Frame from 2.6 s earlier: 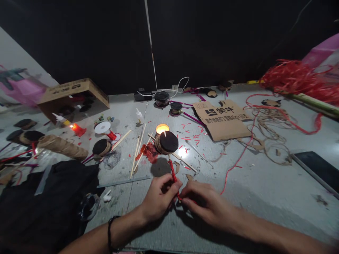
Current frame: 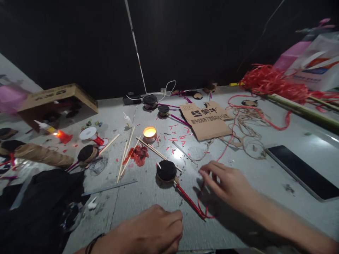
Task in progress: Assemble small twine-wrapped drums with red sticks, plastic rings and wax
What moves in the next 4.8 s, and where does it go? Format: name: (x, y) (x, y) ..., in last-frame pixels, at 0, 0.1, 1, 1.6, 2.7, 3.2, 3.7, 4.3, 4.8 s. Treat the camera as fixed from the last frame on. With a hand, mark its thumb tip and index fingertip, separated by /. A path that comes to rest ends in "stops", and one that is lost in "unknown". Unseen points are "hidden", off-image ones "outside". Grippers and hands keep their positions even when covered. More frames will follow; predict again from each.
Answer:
black twine-wrapped drum with red handle: (167, 173) (167, 173) (167, 173) (167, 173) (167, 173) (156, 177) (162, 166) stops
red cord: (203, 180) (207, 169) (206, 171) (206, 171) (206, 171) (218, 186) (224, 176) (216, 186) (195, 172)
left hand: (179, 238)/(175, 239) (180, 238)/(175, 239) (178, 231)/(169, 233) (177, 226)/(169, 232) (181, 223)/(190, 210) (176, 214)/(183, 211) (172, 212)/(180, 211) (180, 224)/(176, 214) (181, 222)/(178, 213)
right hand: (203, 172)/(202, 175) (211, 156)/(211, 158) (196, 135)/(199, 132) (181, 134)/(181, 128) unknown

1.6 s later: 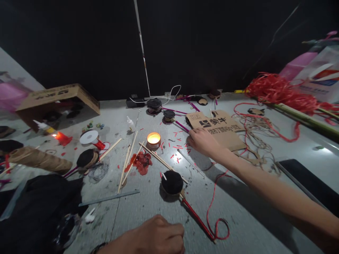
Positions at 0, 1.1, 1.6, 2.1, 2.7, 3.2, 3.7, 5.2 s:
black twine-wrapped drum with red handle: (172, 184) (172, 184) (161, 188) (167, 177) (169, 176) (168, 176) (166, 175) (165, 174)
red cord: (215, 187) (215, 187) (230, 204) (238, 194) (231, 206) (204, 187) (203, 192) (219, 187)
left hand: (185, 250)/outside (189, 246)/(200, 231) (183, 233)/(191, 230) (179, 231)/(188, 230) (187, 245)/(183, 233) (189, 244)/(186, 233) (189, 246)/(188, 233) (185, 246)/outside

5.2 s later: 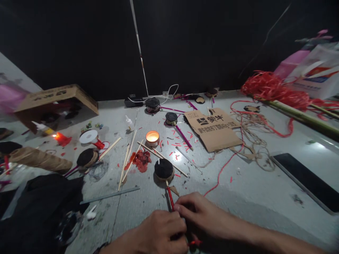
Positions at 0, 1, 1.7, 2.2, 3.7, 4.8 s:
black twine-wrapped drum with red handle: (164, 171) (171, 166) (178, 158) (176, 161) stops
left hand: (184, 237)/(179, 247) (171, 221)/(171, 237) (165, 198)/(171, 203) (165, 204)/(167, 219) (162, 213)/(182, 222) (169, 210)/(179, 222)
right hand: (172, 206)/(176, 219) (177, 201)/(180, 215) (179, 195)/(180, 208) (177, 199)/(179, 212) (177, 203)/(181, 215) (178, 203)/(179, 216)

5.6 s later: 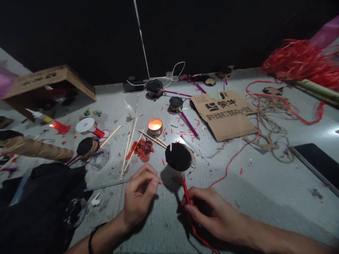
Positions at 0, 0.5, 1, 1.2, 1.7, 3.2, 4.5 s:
black twine-wrapped drum with red handle: (179, 158) (168, 172) (166, 171) (169, 165) (177, 155) (212, 133) (212, 132)
left hand: (158, 178)/(160, 185) (154, 169)/(154, 160) (149, 165)/(149, 167) (149, 166)/(149, 168) (167, 188)/(160, 207) (167, 217)/(160, 225) (155, 197)/(151, 204)
right hand: (182, 206)/(188, 214) (184, 223)/(193, 227) (187, 221)/(193, 227) (188, 213)/(194, 222) (194, 199)/(198, 209) (224, 154)/(229, 155) (221, 149)/(225, 146)

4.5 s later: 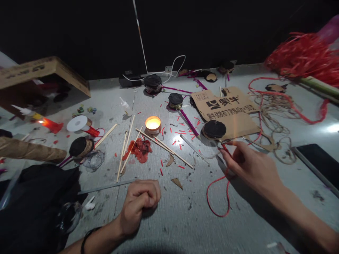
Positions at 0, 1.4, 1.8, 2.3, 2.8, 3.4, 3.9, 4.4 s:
black twine-wrapped drum with red handle: (214, 132) (225, 127) (224, 127) (218, 128) stops
thin gray strip: (109, 186) (109, 186) (109, 186) (109, 186) (109, 186) (106, 187) (104, 195) (109, 190)
left hand: (153, 203)/(148, 210) (160, 203)/(151, 213) (164, 218)/(154, 225) (166, 216)/(161, 230) (148, 188)/(149, 190) (126, 187)/(132, 189) (147, 206)/(148, 213) (178, 227)/(174, 227)
right hand: (223, 150)/(226, 146) (229, 145)/(232, 147) (229, 145)/(232, 149) (229, 146)/(231, 145) (227, 147)/(230, 147) (232, 149)/(232, 148) (216, 167)/(210, 161) (206, 171)/(199, 166)

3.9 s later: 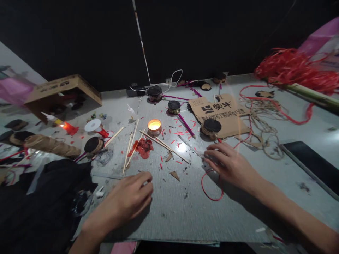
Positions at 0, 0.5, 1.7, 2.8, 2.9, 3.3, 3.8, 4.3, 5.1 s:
clear plastic ring: (104, 157) (104, 157) (103, 161) (190, 179) (190, 179) (190, 178) (190, 179) (184, 186) (185, 186)
left hand: (148, 190)/(148, 196) (175, 212)/(171, 212) (105, 163)/(106, 161) (100, 199)/(101, 190) (99, 200)/(101, 190) (100, 195)/(103, 189) (115, 193)/(120, 187) (197, 205)/(185, 163) (196, 201)/(187, 169)
right hand: (207, 160)/(203, 156) (200, 165)/(194, 160) (203, 166)/(198, 164) (208, 188)/(197, 186) (208, 188)/(197, 186) (208, 187)/(198, 185) (209, 187)/(198, 185) (212, 200)/(198, 193) (210, 191)/(198, 190)

